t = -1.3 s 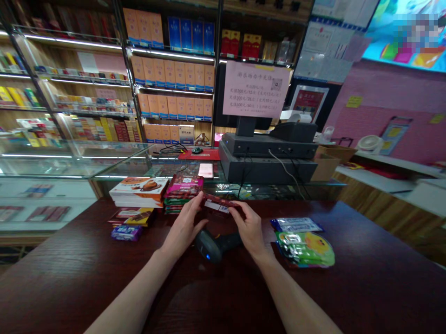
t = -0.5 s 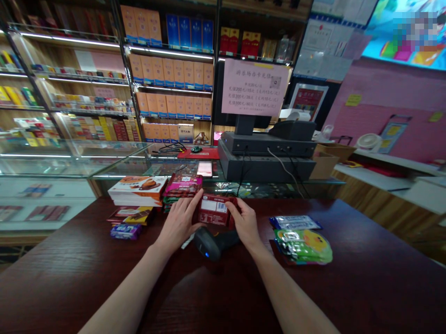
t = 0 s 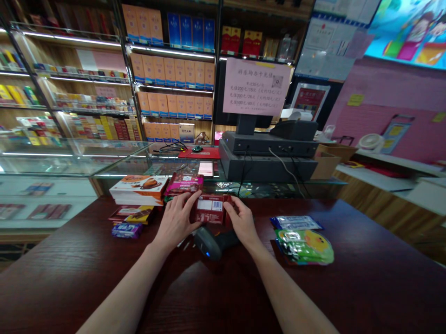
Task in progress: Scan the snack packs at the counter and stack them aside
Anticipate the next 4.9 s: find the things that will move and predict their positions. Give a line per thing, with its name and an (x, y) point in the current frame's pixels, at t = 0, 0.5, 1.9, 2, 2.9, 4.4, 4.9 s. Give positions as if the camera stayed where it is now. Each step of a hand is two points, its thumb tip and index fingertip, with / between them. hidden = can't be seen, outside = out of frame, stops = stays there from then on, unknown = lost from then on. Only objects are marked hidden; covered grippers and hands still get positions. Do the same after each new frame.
dark red and pink snack pack: (211, 210) (205, 206) (194, 201) (194, 200) (194, 200) (195, 201) (203, 206)
black handheld barcode scanner: (213, 243) (213, 243) (216, 237) (219, 230) (228, 219) (223, 247) (222, 248)
left hand: (199, 218)/(200, 192) (194, 215)/(195, 190) (186, 211)/(183, 187) (185, 211)/(183, 187) (185, 210)/(182, 188) (187, 211)/(185, 188) (193, 214)/(194, 191)
right hand: (225, 203)/(222, 199) (222, 210)/(221, 193) (228, 250)/(218, 227) (230, 244)/(221, 223) (238, 234)/(231, 215) (238, 261)/(225, 238) (231, 214)/(228, 205)

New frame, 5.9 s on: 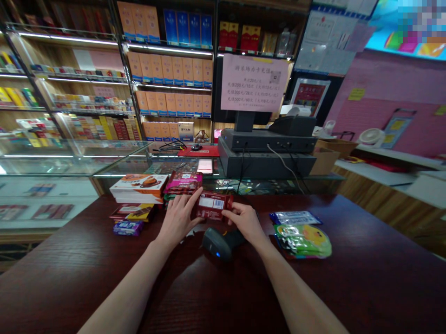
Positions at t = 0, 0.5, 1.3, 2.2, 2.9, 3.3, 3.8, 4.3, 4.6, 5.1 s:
dark red and pink snack pack: (213, 206) (216, 199) (215, 197) (186, 178) (181, 175) (179, 176) (180, 176) (183, 175) (185, 175) (187, 175)
left hand: (200, 215)/(201, 188) (197, 208)/(202, 190) (203, 216)/(202, 190) (175, 190)/(178, 175) (170, 186)/(175, 173) (170, 186)/(175, 174) (169, 186)/(173, 174) (176, 186)/(177, 172) (183, 183)/(182, 171) (189, 170)/(191, 165)
right hand: (223, 211)/(223, 212) (225, 207)/(225, 211) (223, 212)/(229, 190) (196, 190)/(201, 172) (190, 187)/(193, 173) (190, 187)/(193, 173) (190, 187)/(192, 173) (191, 189)/(195, 173) (195, 184)/(199, 173) (200, 182)/(200, 177)

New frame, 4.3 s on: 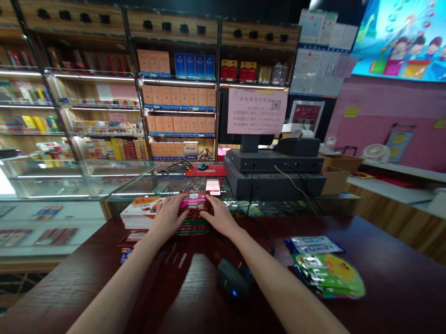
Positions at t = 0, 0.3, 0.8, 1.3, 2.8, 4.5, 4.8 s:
slim blue and white candy pack: (316, 248) (316, 248) (316, 248) (316, 248) (316, 248) (306, 246) (293, 239)
left hand: (187, 210)/(188, 196) (195, 208)/(193, 195) (200, 194)/(201, 188) (212, 183)/(212, 182) (245, 208)/(241, 208) (347, 314)/(322, 246) (310, 282)/(302, 246)
right hand: (202, 213)/(205, 196) (206, 209)/(209, 196) (211, 206)/(210, 200) (227, 207)/(223, 205) (273, 235)/(265, 230) (313, 240)/(311, 237) (304, 236)/(303, 232)

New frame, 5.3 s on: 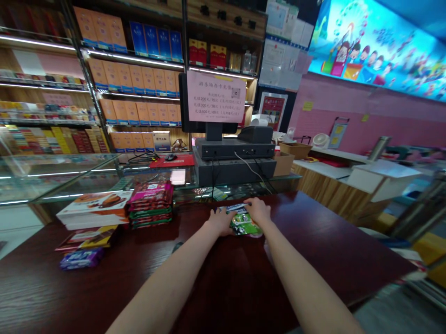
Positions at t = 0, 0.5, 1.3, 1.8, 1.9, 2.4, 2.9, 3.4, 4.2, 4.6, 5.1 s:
black handheld barcode scanner: (179, 248) (179, 248) (179, 248) (179, 248) (179, 248) (179, 248) (179, 248) (179, 248) (179, 248) (189, 254) (187, 252)
slim blue and white candy pack: (236, 208) (231, 202) (209, 203) (187, 207) (185, 208) (176, 216) (176, 220) (177, 220) (168, 217) (164, 214) (161, 212)
left hand: (236, 236)/(236, 212) (230, 232)/(226, 210) (204, 218)/(205, 205) (176, 217)/(180, 212) (172, 218)/(177, 213) (164, 221)/(167, 219) (157, 222)/(164, 212) (163, 228)/(166, 216) (150, 223)/(152, 214) (143, 221)/(146, 211) (141, 221)/(143, 210)
right hand: (247, 205)/(244, 203) (245, 195)/(241, 193) (224, 191)/(222, 189) (209, 201)/(206, 199) (206, 204)/(203, 201) (200, 213)/(197, 210) (199, 213)/(200, 216) (199, 214)/(199, 216) (197, 221)/(195, 210) (207, 254)/(193, 235) (199, 258)/(186, 241)

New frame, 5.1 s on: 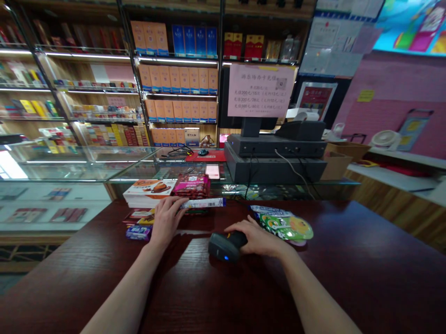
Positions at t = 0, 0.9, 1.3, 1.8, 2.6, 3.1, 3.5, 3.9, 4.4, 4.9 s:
black handheld barcode scanner: (228, 245) (229, 223) (228, 229) (223, 246) stops
slim blue and white candy pack: (203, 203) (197, 201) (197, 201) (199, 202) (213, 212) (214, 212) (215, 213) (215, 213) (214, 216) (204, 220)
left hand: (185, 208)/(187, 199) (179, 207)/(181, 198) (181, 207)/(182, 197) (183, 208)/(184, 198) (198, 216)/(200, 206) (198, 216)/(199, 204) (199, 218)/(199, 208) (199, 215)/(203, 209) (195, 221)/(198, 210) (184, 223)/(187, 218)
right hand: (238, 254)/(224, 235) (235, 235)/(231, 220) (233, 243)/(229, 226) (232, 260)/(224, 240) (236, 211)/(232, 211) (236, 209)/(232, 214) (236, 209)/(232, 210) (238, 207)/(233, 208) (233, 217)/(229, 209) (223, 224)/(221, 219)

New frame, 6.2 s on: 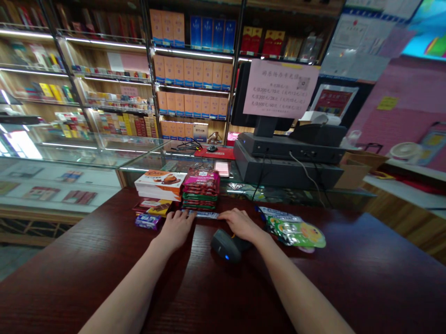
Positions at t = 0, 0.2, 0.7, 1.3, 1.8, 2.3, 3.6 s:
left hand: (183, 223)/(195, 213) (182, 224)/(194, 213) (181, 222)/(191, 213) (185, 220)/(195, 211) (197, 218)/(208, 212) (202, 215)/(213, 213) (261, 212)/(264, 212)
right hand: (229, 219)/(215, 219) (224, 220)/(211, 218) (218, 219)/(207, 217) (222, 219)/(212, 216) (237, 220)/(227, 216) (262, 217)/(252, 213) (294, 217)/(285, 214)

